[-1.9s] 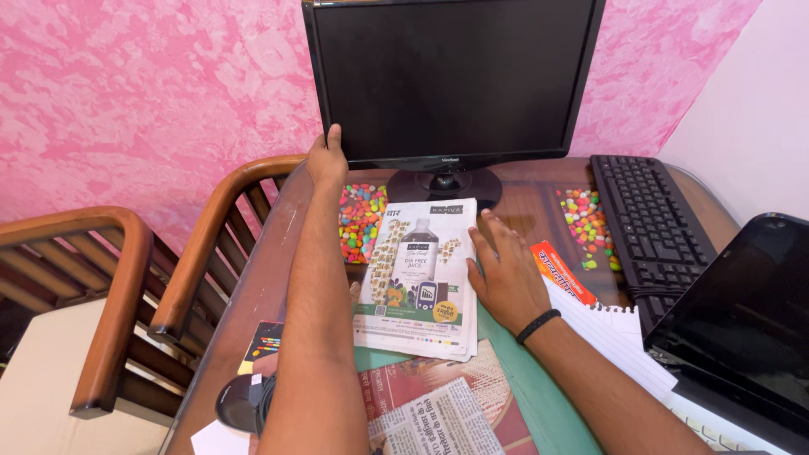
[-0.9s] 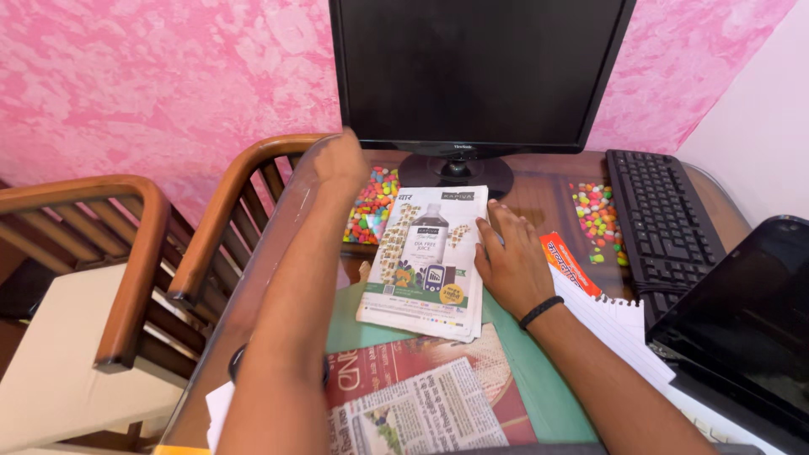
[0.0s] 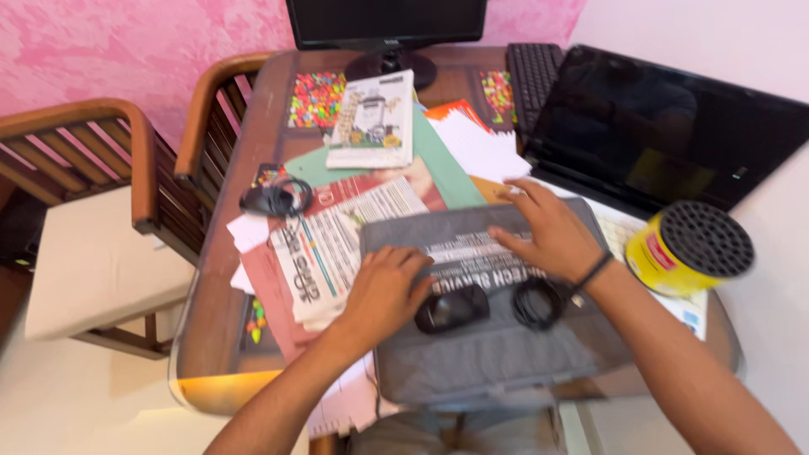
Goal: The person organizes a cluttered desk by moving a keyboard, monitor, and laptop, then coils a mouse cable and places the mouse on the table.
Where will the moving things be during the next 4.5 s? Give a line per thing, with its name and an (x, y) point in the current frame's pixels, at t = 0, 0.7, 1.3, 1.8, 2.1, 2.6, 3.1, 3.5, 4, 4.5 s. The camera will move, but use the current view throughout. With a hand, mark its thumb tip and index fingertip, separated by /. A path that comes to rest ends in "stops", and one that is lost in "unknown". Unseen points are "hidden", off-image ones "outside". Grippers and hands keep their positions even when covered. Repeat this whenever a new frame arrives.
black wired mouse with USB cable: (453, 310) (441, 285) (407, 260) (407, 253) (409, 252) (416, 251) (414, 262) stops
left hand: (432, 284)/(429, 265) (450, 329)/(441, 281) (496, 258)/(492, 239) (491, 269)/(491, 249) (487, 268)/(490, 251) (485, 271)/(493, 254) (487, 281)/(491, 260) (487, 279)/(489, 256) (490, 278)/(495, 254) (491, 277)/(499, 255)
right hand: (496, 237)/(500, 198) (511, 317)/(530, 266) (508, 264)/(505, 247) (506, 273)/(509, 253) (510, 264)/(517, 251) (509, 265)/(515, 255) (510, 266)/(509, 258) stops

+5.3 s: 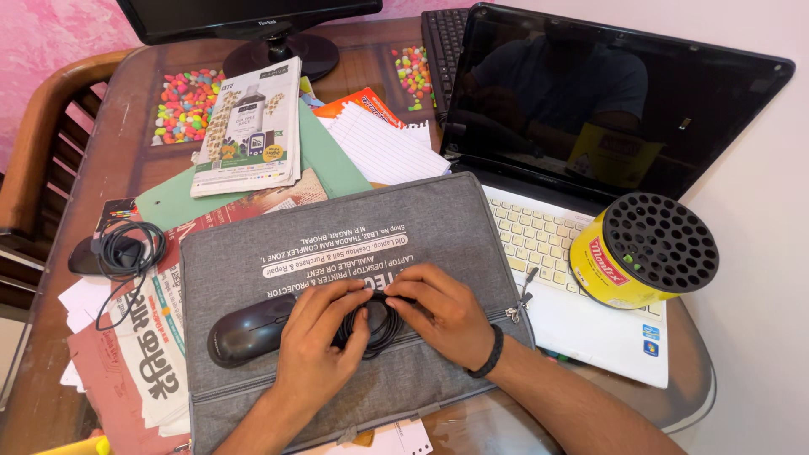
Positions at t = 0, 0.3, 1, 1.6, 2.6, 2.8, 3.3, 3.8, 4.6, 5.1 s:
left hand: (364, 315)/(365, 291) (366, 317)/(368, 298) (361, 311)/(358, 293) (376, 318)/(369, 295) (373, 330)/(375, 282) (375, 330)/(377, 283) (374, 321)/(372, 291) (371, 317)/(369, 289) (357, 302)/(362, 272) (355, 303)/(351, 267)
right hand: (391, 306)/(391, 291) (392, 307)/(391, 292) (395, 304)/(395, 282) (400, 310)/(395, 293) (398, 353)/(392, 305) (399, 350)/(402, 311) (398, 338)/(411, 316) (399, 331)/(411, 312) (397, 327)/(406, 311) (399, 316)/(404, 299)

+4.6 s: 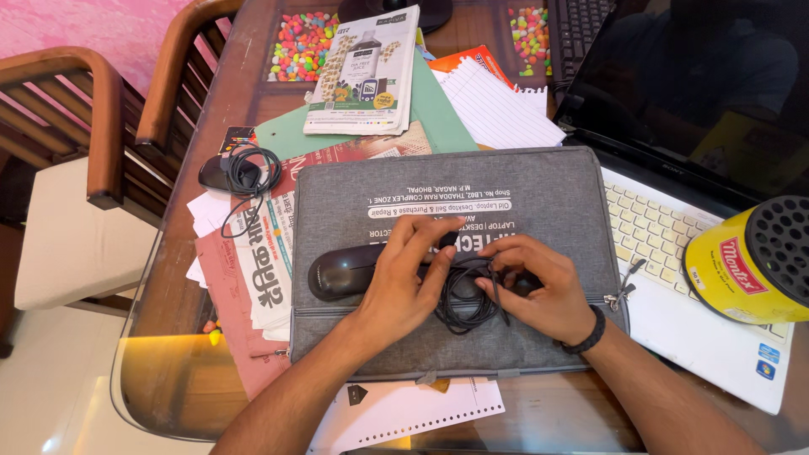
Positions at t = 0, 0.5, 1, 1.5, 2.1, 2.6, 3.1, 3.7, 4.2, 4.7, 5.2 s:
black wired mouse with USB cable: (350, 272) (348, 271) (348, 272) (347, 271) (350, 273) (345, 273) (302, 274) (277, 266) (257, 291) stops
left hand: (451, 253)/(462, 224) (447, 254)/(447, 218) (451, 255)/(451, 224) (473, 283)/(461, 236) (455, 270)/(464, 238) (439, 258)/(456, 241) (382, 212)/(380, 197) (358, 215)/(366, 190) (452, 254)/(451, 228) (455, 263)/(458, 252) (452, 266)/(458, 241)
right hand: (482, 286)/(495, 272) (487, 276)/(496, 258) (493, 274)/(502, 256) (499, 265)/(502, 255) (524, 240)/(525, 223) (548, 228)/(547, 222) (591, 204)/(597, 194) (587, 207)/(581, 174) (541, 247)/(529, 211) (504, 281)/(483, 241) (494, 282)/(467, 290)

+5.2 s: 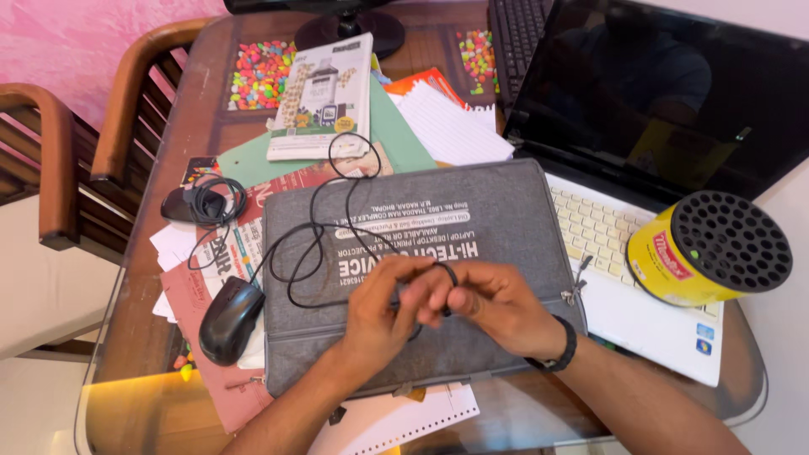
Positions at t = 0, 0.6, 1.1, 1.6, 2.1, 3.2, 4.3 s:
black wired mouse with USB cable: (231, 321) (226, 335) (225, 331) (223, 334) (228, 336) (213, 344) (225, 339)
left hand: (420, 284)/(422, 259) (435, 295)/(424, 279) (411, 269)/(411, 244) (429, 243)/(443, 220) (448, 263)/(449, 239) (432, 240)/(445, 204) (414, 238)/(431, 200)
right hand: (458, 296)/(435, 306) (441, 209)/(425, 209) (436, 254)/(420, 280) (481, 254)/(456, 271) (497, 207)/(470, 206) (489, 216)/(463, 230) (489, 220)/(456, 191)

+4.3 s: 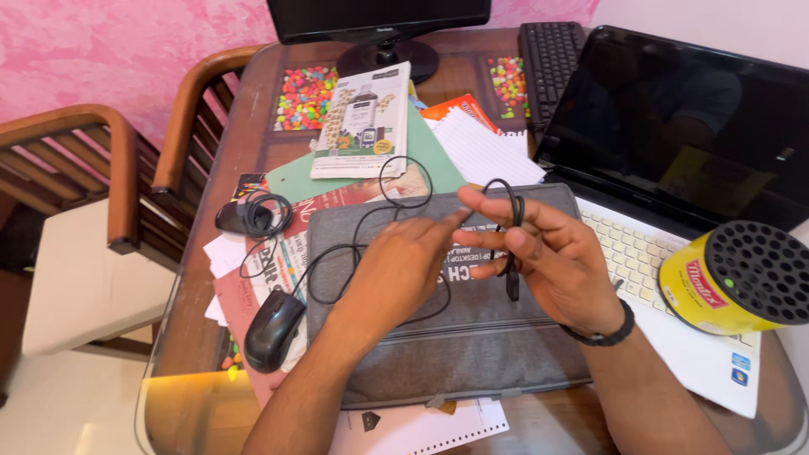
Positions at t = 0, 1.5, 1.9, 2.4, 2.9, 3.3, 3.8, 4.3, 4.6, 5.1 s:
left hand: (446, 247)/(463, 212) (434, 280)/(438, 261) (427, 255)/(454, 228) (450, 268)/(469, 258) (466, 287)/(461, 279) (442, 298)/(449, 284) (435, 304)/(446, 285) (433, 264)/(466, 233) (458, 269)/(474, 255) (468, 296)/(465, 284)
right hand: (519, 232)/(487, 204) (470, 314)/(457, 323) (507, 274)/(485, 283) (513, 270)/(487, 264) (491, 268)/(474, 259) (470, 267)/(471, 255) (463, 313)/(460, 297) (513, 303)/(484, 299) (532, 284)/(503, 278) (478, 277)/(476, 263)

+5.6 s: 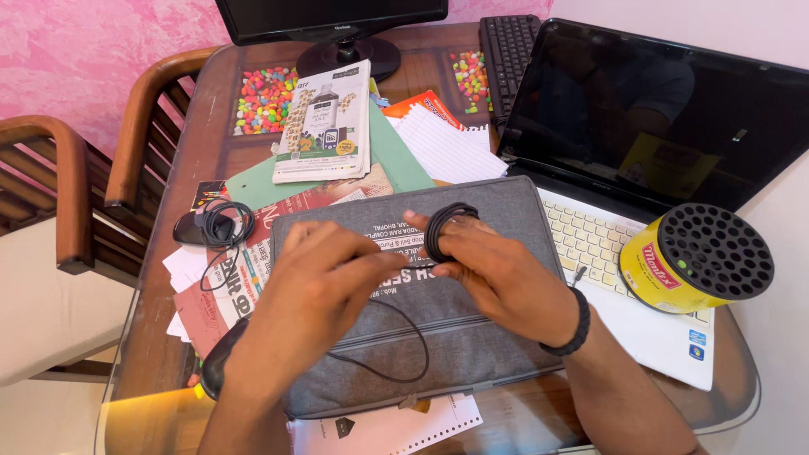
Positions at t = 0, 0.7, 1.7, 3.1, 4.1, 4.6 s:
black wired mouse with USB cable: (222, 359) (228, 359) (235, 365) (227, 381) (212, 392) (205, 391)
left hand: (384, 279)/(399, 261) (376, 249)/(408, 229) (429, 283)/(431, 265) (402, 262)/(419, 240) (402, 288)/(406, 269) (377, 263)/(395, 244)
right hand: (439, 272)/(425, 241) (455, 298)/(439, 313) (477, 259)/(456, 262) (480, 327)/(459, 338) (438, 260)/(424, 218) (434, 315)/(425, 314)

